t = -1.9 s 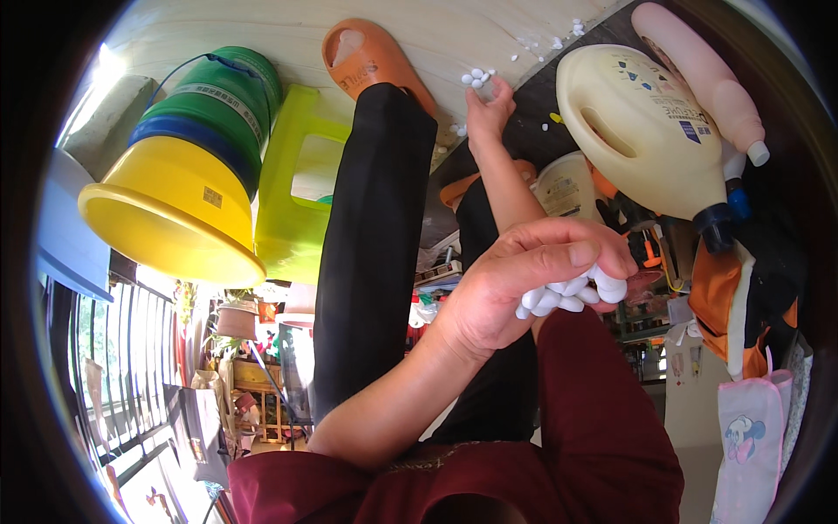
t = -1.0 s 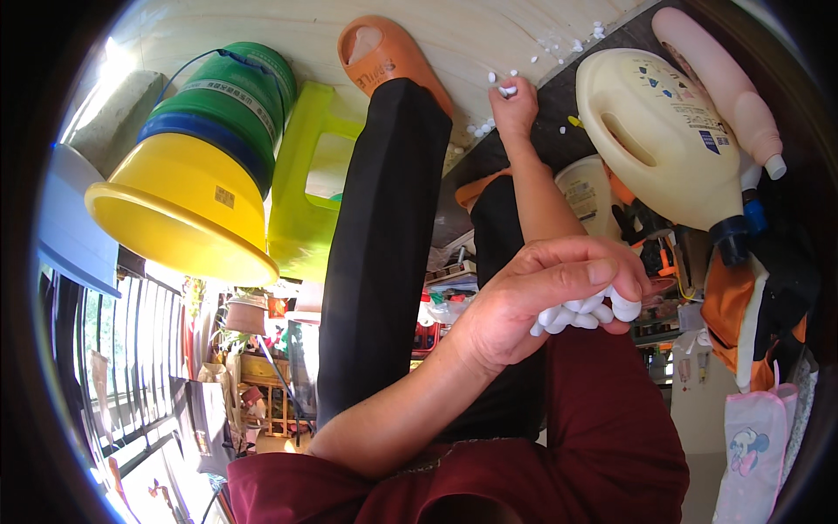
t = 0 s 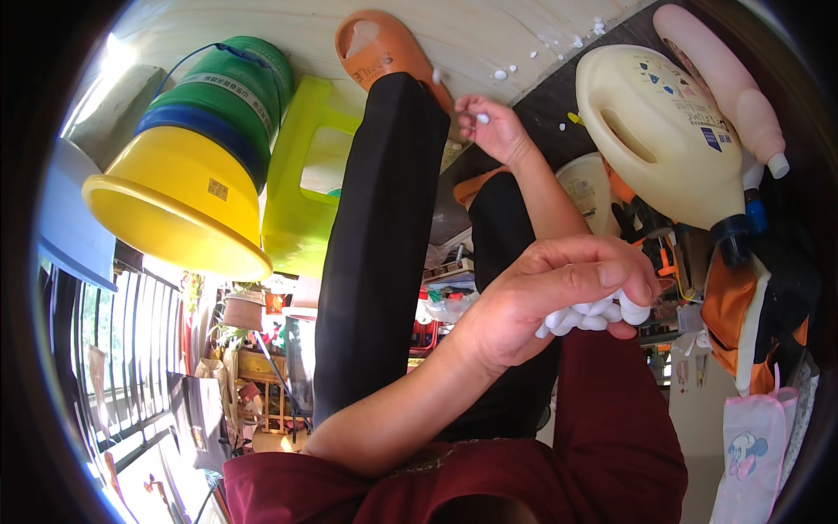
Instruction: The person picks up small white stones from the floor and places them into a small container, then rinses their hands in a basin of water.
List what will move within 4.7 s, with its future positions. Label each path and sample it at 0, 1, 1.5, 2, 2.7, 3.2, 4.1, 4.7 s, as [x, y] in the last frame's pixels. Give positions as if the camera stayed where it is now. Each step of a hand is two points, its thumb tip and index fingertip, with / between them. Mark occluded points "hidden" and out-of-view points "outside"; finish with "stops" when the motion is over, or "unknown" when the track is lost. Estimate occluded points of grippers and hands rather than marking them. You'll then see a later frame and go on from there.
large handful of white stones: [592, 314] [600, 318] [583, 299] [601, 318] outside hidden outside outside
few small white stones: [482, 118] [524, 83] outside [521, 29] [788, 438] hidden hidden hidden
left hand: [613, 263]/[641, 299] [618, 262]/[649, 300] [592, 234]/[633, 278] [613, 256]/[648, 304] unknown
right hand: [471, 105]/[462, 105] [529, 58]/[516, 63] outside [554, 5]/outside unknown

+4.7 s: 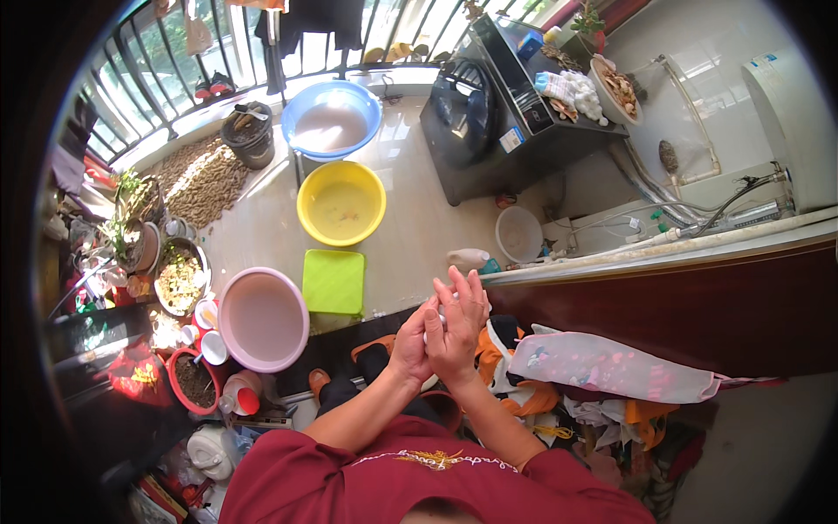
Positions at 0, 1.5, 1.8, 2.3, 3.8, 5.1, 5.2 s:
large handful of white stones: [435, 324] hidden hidden [311, 496] [300, 460] stops
empty clear plastic bag: hidden [261, 386] [261, 386] [261, 386] [273, 396] [264, 424] [264, 424]
left hand: [430, 298]/[454, 285] [312, 406]/[318, 400] [312, 422]/[317, 417] [296, 470]/[299, 471] [298, 461]/[295, 453] stops
right hand: [430, 312]/[438, 285] [304, 425]/[291, 411] [305, 445]/[291, 431] [291, 499]/[288, 485] [283, 385]/[286, 387] [292, 406]/[293, 398] [293, 401]/[296, 394]

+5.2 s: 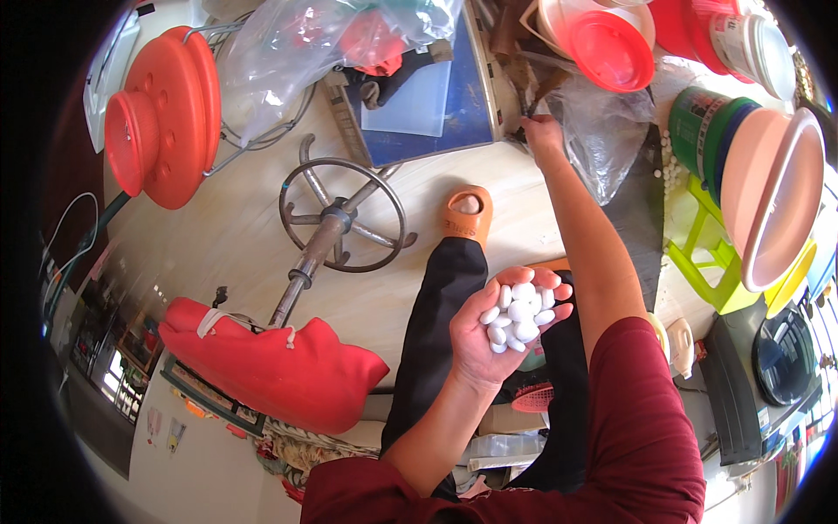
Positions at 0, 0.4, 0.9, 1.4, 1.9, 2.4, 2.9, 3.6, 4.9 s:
large handful of white stones: [519, 316] [496, 310] [468, 292] [473, 292] [495, 289] [537, 290] [585, 290] [621, 292] [594, 234]
empty clear plastic bag: [602, 134] [602, 134] [602, 134] [602, 134] [602, 134] [602, 134] [591, 123] [560, 130] [560, 130]
left hand: [483, 284]/[520, 276] [463, 276]/[495, 270] [427, 264]/[455, 244] [438, 261]/[464, 242] [457, 256]/[489, 249] [502, 254]/[532, 249] [562, 255]/[589, 250] [600, 256]/[622, 260] [561, 192]/[589, 187]
right hand: [518, 119]/[529, 120] [511, 124]/[523, 112] [409, 38]/outside [478, 59]/[480, 46] [453, 133]/[455, 131] [512, 161]/[518, 135] [539, 147]/[552, 122] [650, 181]/[657, 178] [633, 25]/[642, 13]

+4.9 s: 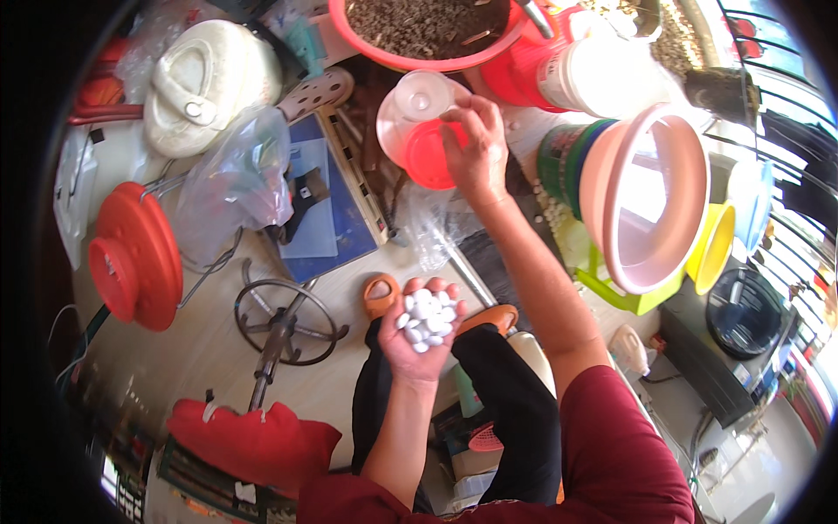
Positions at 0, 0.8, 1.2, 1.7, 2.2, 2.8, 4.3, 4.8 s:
large handful of white stones: [426, 318] [414, 314] [424, 424] [445, 449] [586, 338] [516, 377] [435, 394] [481, 369]
small translucent white plastic cup: hidden outside outside outside outside [581, 23] [481, 391] [494, 382]
left hand: [396, 297]/[416, 288] [382, 293]/[395, 274] [374, 392]/[404, 377] [402, 411]/[439, 402] [545, 312]/[577, 293] [436, 341]/[497, 305] [403, 374]/[438, 352] [452, 458]/[478, 370]
right hand: [448, 132]/[451, 120] [460, 202]/[466, 200] [472, 382]/[481, 333] [609, 94]/[603, 88] [557, 19]/[550, 9] [614, 96]/[601, 67] [489, 417]/[485, 414] [503, 406]/[499, 403]

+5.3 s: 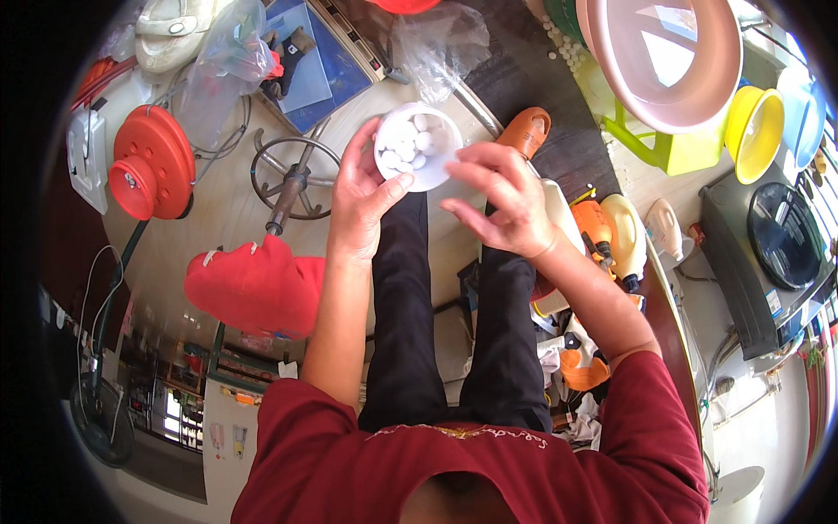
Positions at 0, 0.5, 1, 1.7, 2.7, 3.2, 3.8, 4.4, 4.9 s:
large handful of white stones: [407, 144] [456, 125] [461, 74] [462, 35] stops
small translucent white plastic cup: [418, 147] [460, 126] [464, 72] [462, 35] stops
left hand: [409, 173]/[377, 118] [441, 138]/[429, 105] [450, 79]/[451, 50] [451, 42]/[445, 22] [454, 41]/[451, 21] stops
right hand: [457, 193]/[459, 161] [538, 98]/[532, 95] outside outside outside outside outside outside outside

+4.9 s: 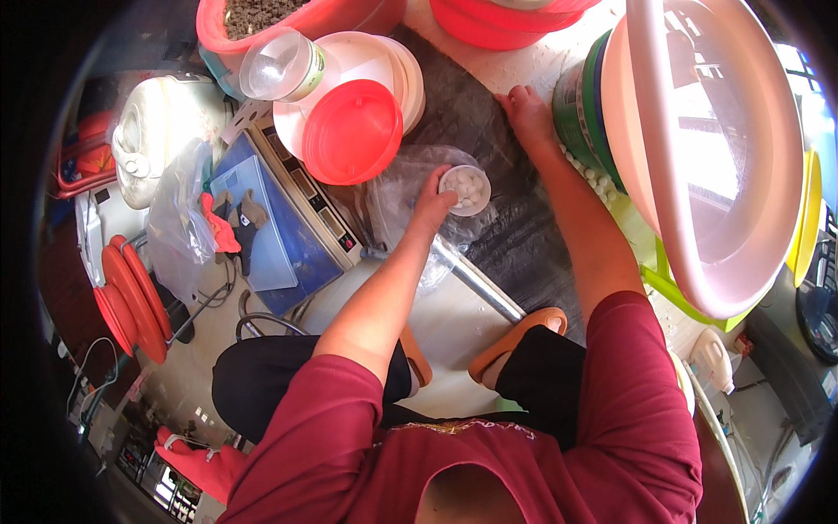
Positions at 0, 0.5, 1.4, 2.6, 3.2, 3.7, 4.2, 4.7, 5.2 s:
large handful of white stones: [465, 190] [467, 188] [485, 208] [540, 237] stops
small translucent white plastic cup: [465, 190] [467, 186] [485, 205] [540, 235] stops
left hand: [453, 197]/[450, 170] [453, 165]/[452, 168] [469, 201]/[466, 178] [520, 224]/[517, 206] [537, 180]/[541, 162] [550, 173]/[567, 147] [551, 185]/[570, 164] [572, 195]/[584, 174] [556, 185]/[560, 177]
right hand: [498, 95]/[512, 100] [513, 148]/[493, 155] [566, 177]/[565, 155] [584, 247]/[584, 228] [582, 188]/[587, 170] [591, 212]/[598, 182] [571, 183]/[582, 163] [566, 189]/[574, 172] [562, 208]/[568, 191]

